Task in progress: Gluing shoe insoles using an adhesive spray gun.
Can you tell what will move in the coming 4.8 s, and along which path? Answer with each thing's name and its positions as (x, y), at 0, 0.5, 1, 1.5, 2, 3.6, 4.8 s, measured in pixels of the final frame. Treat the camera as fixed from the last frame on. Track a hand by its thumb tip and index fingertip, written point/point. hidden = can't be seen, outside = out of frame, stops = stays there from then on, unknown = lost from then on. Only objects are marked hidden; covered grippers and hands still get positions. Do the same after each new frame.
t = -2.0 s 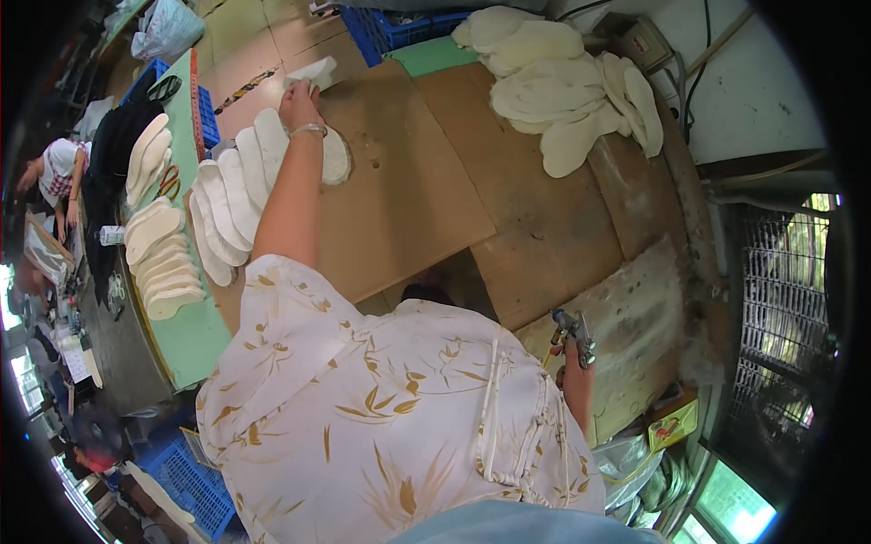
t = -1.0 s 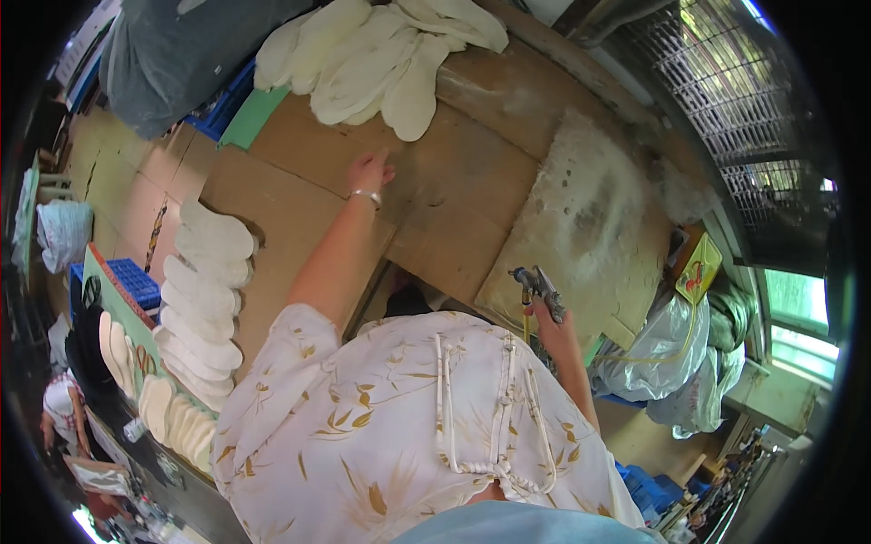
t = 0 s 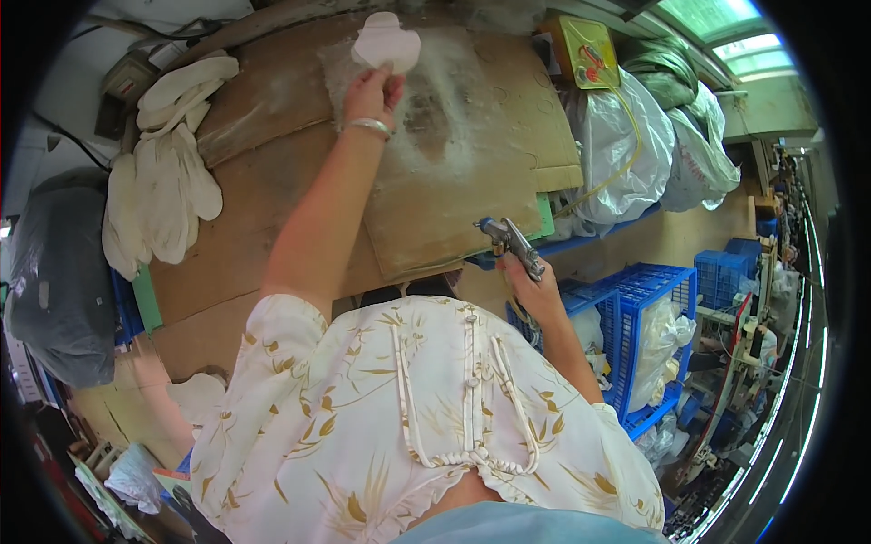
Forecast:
metal adhesive spray gun: (513, 245) (598, 223) (521, 208) (507, 188) (494, 133) (517, 158) (503, 162)
white shoe insole: (385, 45) (429, 133) stops
left hand: (386, 68)/(382, 71) (434, 189)/(431, 191) (432, 193)/(432, 196) stops
right hand: (510, 258)/(505, 263) (597, 237)/(583, 231) (521, 227)/(526, 227) (505, 203)/(512, 209) (492, 148)/(500, 161) (515, 169)/(524, 186) (501, 178)/(509, 187)

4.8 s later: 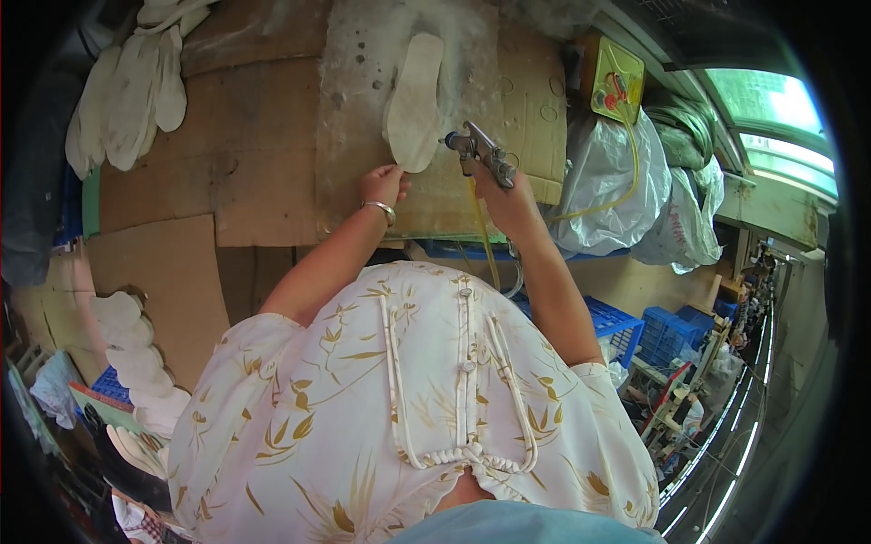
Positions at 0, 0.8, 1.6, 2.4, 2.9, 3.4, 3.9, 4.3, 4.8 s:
metal adhesive spray gun: (482, 152) (473, 153) (508, 84) (443, 173) (339, 185) (310, 195) (354, 189) (382, 211) (428, 227)
white shoe insole: (414, 102) (414, 102) (414, 102) (99, 190) (48, 295) (106, 286) stops
white shoe insole: (169, 82) (169, 82) (169, 82) (169, 82) (169, 82) (169, 82) (169, 82) (166, 76) outside
left hand: (400, 168)/(400, 169) (400, 168)/(401, 170) (402, 164)/(403, 166) (95, 223)/(94, 214) (50, 303)/(50, 303) (138, 274)/(140, 273) (160, 170)/(167, 173) (179, 103)/(178, 108) outside
right hand: (474, 169)/(480, 180) (469, 168)/(476, 181) (505, 95)/(500, 113) (460, 185)/(450, 186) (348, 197)/(349, 198) (315, 205)/(322, 212) (359, 206)/(362, 213) (381, 230)/(382, 240) (421, 246)/(421, 245)

